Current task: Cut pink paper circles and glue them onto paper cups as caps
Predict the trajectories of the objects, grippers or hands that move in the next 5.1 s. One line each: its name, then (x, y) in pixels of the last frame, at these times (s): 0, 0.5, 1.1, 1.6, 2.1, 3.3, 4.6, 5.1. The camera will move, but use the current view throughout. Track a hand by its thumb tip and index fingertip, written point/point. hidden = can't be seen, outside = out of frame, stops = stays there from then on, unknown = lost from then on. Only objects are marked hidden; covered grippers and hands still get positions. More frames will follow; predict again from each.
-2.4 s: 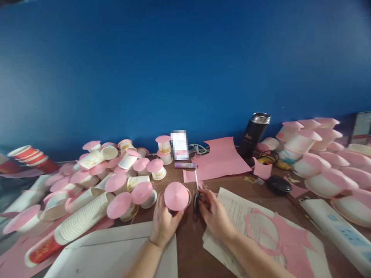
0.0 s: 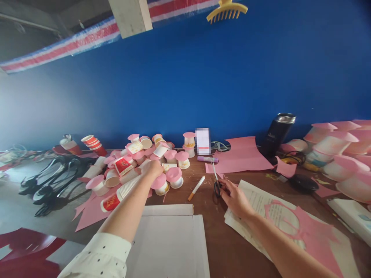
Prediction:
black-handled scissors: (216, 182) (217, 181) (234, 178) (236, 177) (237, 172) (240, 171) (242, 180) (254, 175)
white paper cup with yellow print: (169, 167) (174, 149) (217, 187) (202, 183) (197, 171) (211, 183) (223, 175) (240, 172)
left hand: (163, 167)/(161, 169) (163, 155)/(159, 161) (207, 187)/(205, 193) (195, 186)/(193, 187) (192, 177)/(190, 176) (202, 178)/(202, 179) (217, 181)/(214, 183) (217, 177)/(219, 178)
right hand: (222, 190)/(218, 181) (223, 189)/(218, 181) (232, 179)/(232, 174) (236, 176)/(236, 173) (237, 176)/(237, 172) (240, 176)/(240, 166) (232, 182)/(237, 165) (245, 170)/(254, 163)

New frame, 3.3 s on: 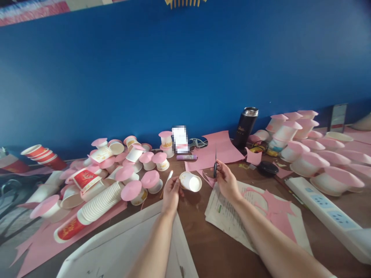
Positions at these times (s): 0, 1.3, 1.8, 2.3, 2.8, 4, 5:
black-handled scissors: (216, 165) (218, 175) (229, 169) (232, 168) (231, 173) (200, 187) (216, 164)
white paper cup with yellow print: (190, 182) (201, 173) (217, 167) (220, 166) (220, 169) (190, 185) (182, 182)
pink paper sheet with circular cutouts: (216, 151) (216, 151) (217, 150) (215, 148) (199, 177) (200, 186) (200, 186)
purple glue stick: (187, 158) (187, 158) (187, 158) (187, 158) (182, 161) stops
left hand: (180, 179)/(181, 179) (195, 180)/(192, 181) (196, 175)/(198, 175) (196, 172)/(198, 171) (172, 201)/(176, 199) (192, 193)/(188, 177) (186, 185)/(176, 174)
right hand: (216, 170)/(215, 161) (208, 178)/(212, 160) (220, 165)/(228, 156) (222, 164)/(231, 155) (221, 171)/(234, 156) (194, 192)/(196, 169) (216, 170)/(222, 160)

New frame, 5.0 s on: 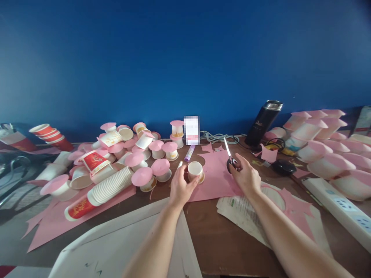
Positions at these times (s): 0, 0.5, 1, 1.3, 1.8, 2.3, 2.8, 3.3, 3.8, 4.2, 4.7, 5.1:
black-handled scissors: (231, 158) (230, 160) (225, 164) (224, 165) (227, 167) stops
white paper cup with yellow print: (195, 172) (197, 174) (197, 175) (197, 175) (197, 175) (199, 178) (199, 177) (201, 181) (196, 176) (197, 180) stops
white marker with orange end: (179, 166) (179, 166) (179, 167) (182, 172) (221, 179) (221, 173) (227, 172) (228, 168) (219, 169) (225, 176) (231, 182) (229, 185)
left hand: (199, 176)/(188, 165) (200, 178)/(190, 165) (176, 178)/(178, 172) (177, 178)/(178, 177) (206, 187)/(210, 178) (212, 190)/(203, 175) (204, 182)/(190, 162) (208, 185)/(199, 170) (199, 180)/(193, 167) (201, 186)/(196, 170) (202, 187)/(197, 166) (199, 179)/(200, 169)
right hand: (230, 163)/(236, 154) (229, 165)/(230, 161) (231, 166)/(228, 164) (227, 166)/(224, 164) (216, 190)/(214, 176) (223, 172)/(218, 176) (226, 172)/(223, 173) (226, 164)/(225, 168) (218, 166)/(214, 166) (223, 176)/(219, 175) (226, 178)/(224, 182) (223, 182)/(222, 188)

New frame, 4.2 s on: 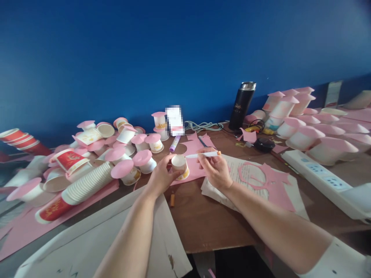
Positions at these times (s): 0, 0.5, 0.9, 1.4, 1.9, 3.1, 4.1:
white marker with orange end: (203, 155) (208, 159) (206, 162) (197, 171) (188, 181) (187, 181) (202, 162)
left hand: (183, 170)/(178, 156) (184, 171)/(178, 152) (179, 162)/(181, 154) (180, 163)/(181, 154) (180, 164)/(181, 155) (183, 166)/(181, 155) (183, 167)/(181, 155)
right hand: (200, 155)/(198, 155) (203, 156)/(202, 161) (200, 159)/(201, 166) (188, 174)/(188, 175) (181, 183)/(177, 181) (183, 181)/(179, 182) (196, 166)/(200, 172)

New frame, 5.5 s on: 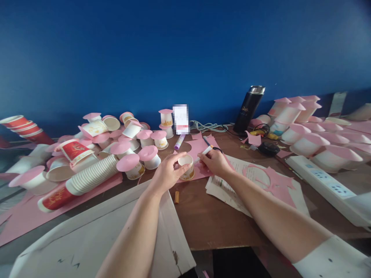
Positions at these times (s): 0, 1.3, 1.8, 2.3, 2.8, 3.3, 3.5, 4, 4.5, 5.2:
white paper cup with yellow print: (185, 167) (186, 167) (186, 167) (186, 168) (186, 167) (186, 168) (186, 168) (186, 167) (168, 141) (167, 147)
white marker with orange end: (205, 152) (188, 149) (182, 149) (176, 150) (171, 153) (171, 152) (179, 144) (209, 153) (204, 153) (201, 156)
large flat white cardboard: (108, 233) (108, 233) (108, 233) (108, 233) (108, 233) (108, 233) (108, 233) (108, 233) (107, 237) (119, 241)
left hand: (190, 164)/(187, 153) (190, 164)/(188, 153) (190, 165)/(186, 153) (189, 164)/(187, 154) (187, 165)/(186, 155) (188, 165)/(186, 154) (189, 164)/(186, 154) (190, 166)/(187, 154) (173, 143)/(163, 129) (171, 146)/(166, 138)
right hand: (199, 154)/(203, 162) (181, 154)/(187, 156) (181, 159)/(183, 156) (177, 159)/(178, 157) (168, 160)/(171, 161) (166, 154)/(169, 156) (177, 138)/(180, 141) (206, 152)/(204, 146) (203, 157)/(199, 148) (201, 162)/(196, 151)

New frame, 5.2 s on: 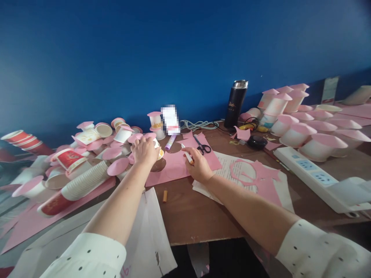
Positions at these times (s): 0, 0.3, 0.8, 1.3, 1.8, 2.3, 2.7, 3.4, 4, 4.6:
white marker with orange end: (187, 155) (187, 155) (185, 159) (177, 162) (175, 166) (175, 166) (176, 165) (177, 165) (182, 158) (182, 165)
large flat white cardboard: (107, 239) (110, 240) (137, 247) (141, 245) (133, 251) stops
left hand: (160, 147)/(154, 140) (161, 159)/(163, 162) (171, 182)/(166, 185) (157, 175)/(160, 176) (158, 175)/(159, 180) (158, 175)/(159, 178) (157, 175)/(160, 178) (158, 174)/(161, 176) (157, 175)/(159, 181) (166, 195)/(161, 196)
right hand: (188, 161)/(182, 150) (188, 161)/(181, 151) (184, 160)/(179, 153) (174, 164)/(169, 160) (171, 168)/(168, 166) (172, 168)/(169, 166) (173, 166)/(170, 165) (175, 165)/(172, 164) (178, 159)/(176, 155) (181, 167)/(174, 162)

